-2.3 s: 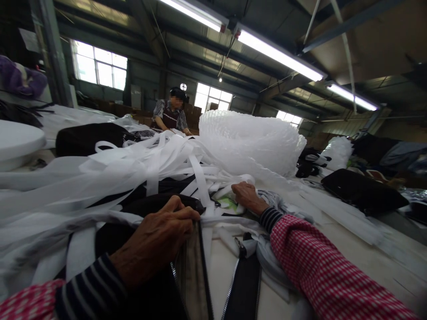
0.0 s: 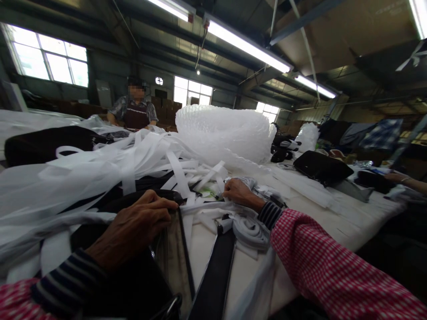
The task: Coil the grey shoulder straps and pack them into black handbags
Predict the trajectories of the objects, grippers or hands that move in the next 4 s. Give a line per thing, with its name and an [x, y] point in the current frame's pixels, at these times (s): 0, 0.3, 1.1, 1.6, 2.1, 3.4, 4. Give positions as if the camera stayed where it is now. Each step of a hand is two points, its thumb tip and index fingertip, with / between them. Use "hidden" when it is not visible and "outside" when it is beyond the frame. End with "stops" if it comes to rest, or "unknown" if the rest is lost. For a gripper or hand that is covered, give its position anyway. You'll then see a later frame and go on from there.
black handbag with tan lining and wrapped handles: [130, 271] [130, 276] [131, 280] [134, 288] [133, 292] [136, 299] [135, 296]
coiled grey shoulder strap: [251, 232] [251, 232] [251, 232] [251, 241] [246, 242] [247, 248] [256, 232]
right hand: [226, 195]/[227, 198] [234, 193]/[239, 198] [244, 221]/[248, 224] [219, 231]/[225, 235] [218, 228]/[219, 234] [222, 242]/[223, 244] [234, 210]/[233, 217]

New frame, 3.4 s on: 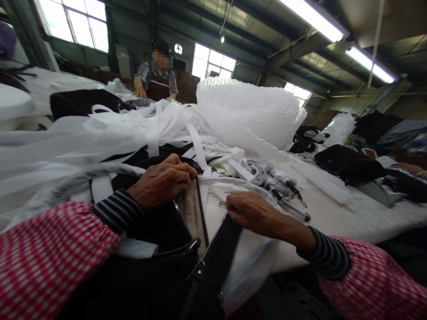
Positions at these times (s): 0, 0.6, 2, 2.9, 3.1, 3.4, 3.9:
coiled grey shoulder strap: [252, 222] [262, 210] [251, 214] hidden hidden hidden hidden
left hand: [189, 182]/[189, 188] [189, 183]/[190, 188] [189, 175]/[185, 183] [189, 173]/[188, 178] stops
right hand: [234, 210]/[234, 212] [249, 185]/[247, 192] [230, 204]/[238, 208] [196, 184]/[199, 187] stops

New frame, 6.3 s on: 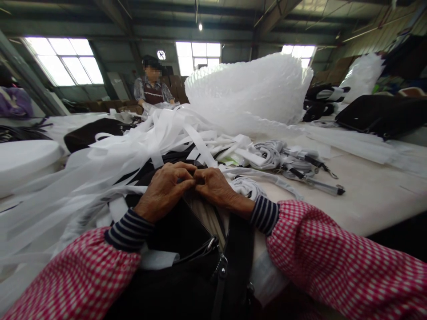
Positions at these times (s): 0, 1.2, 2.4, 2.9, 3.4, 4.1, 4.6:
black handbag with tan lining and wrapped handles: [180, 238] [179, 232] [181, 227] hidden hidden [175, 232] [175, 235]
coiled grey shoulder strap: [246, 189] [263, 186] [265, 203] [262, 202] stops
right hand: [196, 186]/[197, 189] [200, 191]/[197, 189] [224, 196]/[229, 196] unknown

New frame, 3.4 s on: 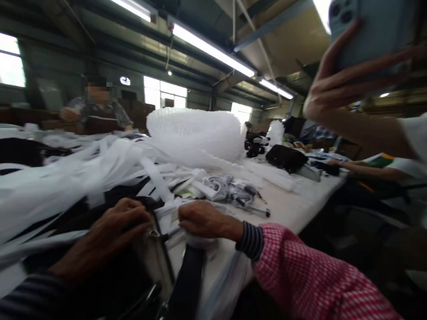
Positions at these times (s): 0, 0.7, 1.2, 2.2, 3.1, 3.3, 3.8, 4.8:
black handbag with tan lining and wrapped handles: hidden [99, 303] [96, 309] [104, 308] [108, 305] [106, 306] [108, 303] outside
coiled grey shoulder strap: [202, 240] [202, 240] [202, 240] [202, 240] [202, 240] [202, 240] [202, 240] [219, 229]
right hand: [179, 227]/[183, 227] [178, 241]/[181, 239] [157, 211]/[164, 214] [143, 224]/[149, 230] [143, 218]/[150, 227] [144, 217]/[153, 220] [145, 218]/[150, 222] [208, 259]/[192, 228]

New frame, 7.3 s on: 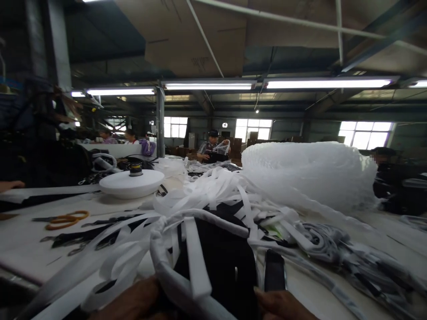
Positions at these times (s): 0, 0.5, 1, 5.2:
black handbag with tan lining and wrapped handles: [213, 262] [211, 194] [209, 145] hidden

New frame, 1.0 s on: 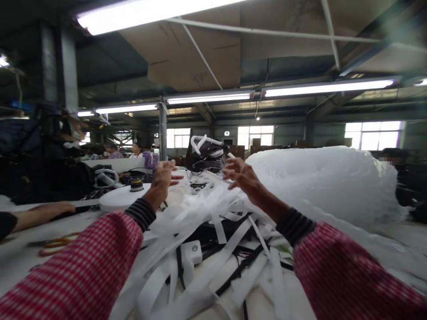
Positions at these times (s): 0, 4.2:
left hand: [180, 162]/[180, 164] [200, 199]/[199, 200]
right hand: [223, 171]/[225, 164] [223, 184]/[232, 175]

